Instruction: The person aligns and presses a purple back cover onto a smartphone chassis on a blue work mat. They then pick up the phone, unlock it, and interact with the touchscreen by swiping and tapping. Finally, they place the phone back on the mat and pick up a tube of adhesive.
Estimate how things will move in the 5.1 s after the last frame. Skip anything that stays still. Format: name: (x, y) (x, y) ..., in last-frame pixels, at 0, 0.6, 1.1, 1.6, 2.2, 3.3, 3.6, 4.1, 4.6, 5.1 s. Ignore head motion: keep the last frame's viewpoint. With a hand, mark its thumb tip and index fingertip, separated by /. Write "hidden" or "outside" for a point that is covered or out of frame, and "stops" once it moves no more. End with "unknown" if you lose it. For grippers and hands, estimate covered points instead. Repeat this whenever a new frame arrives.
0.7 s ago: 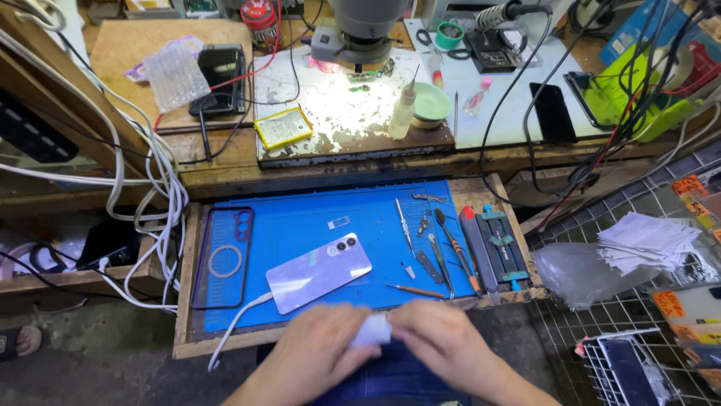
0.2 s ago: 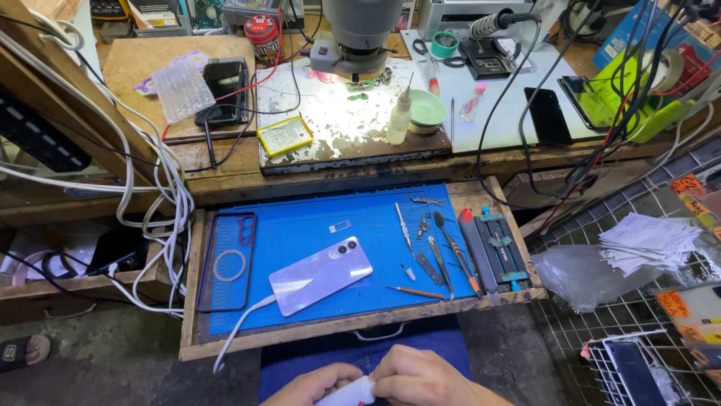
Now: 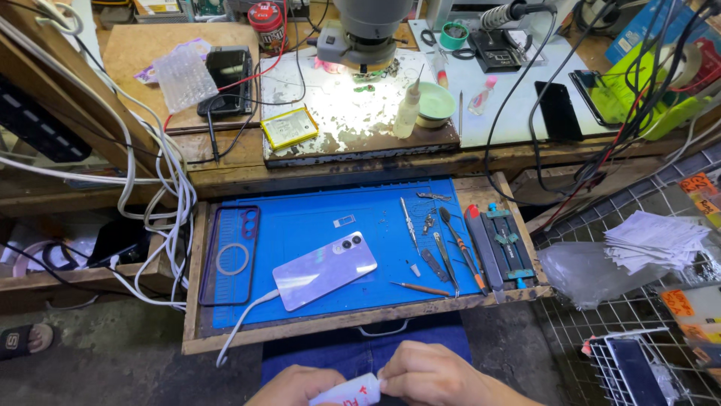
white and red adhesive tube: (347, 394) (314, 356) (341, 340) (385, 279) (439, 298) (433, 290) (380, 255) (323, 266) stops
purple phone back cover: (324, 271) (324, 271) (324, 271) (324, 271) (343, 257) (334, 260) (219, 260) (195, 276) stops
left hand: outside/(343, 399) (309, 370)/(322, 358) (340, 356)/(344, 326) (361, 301)/(358, 277) (328, 289)/(322, 250) (299, 262)/(342, 252) (178, 286)/(234, 251) (160, 309)/(214, 272) (164, 310)/(212, 267) (168, 310)/(218, 268)
right hand: (396, 399)/(387, 385) (382, 256)/(381, 249) (351, 145)/(355, 134) (385, 290)/(380, 269) (443, 295)/(434, 277) (435, 300)/(432, 268) (379, 260)/(378, 246) (322, 269)/(319, 264) stops

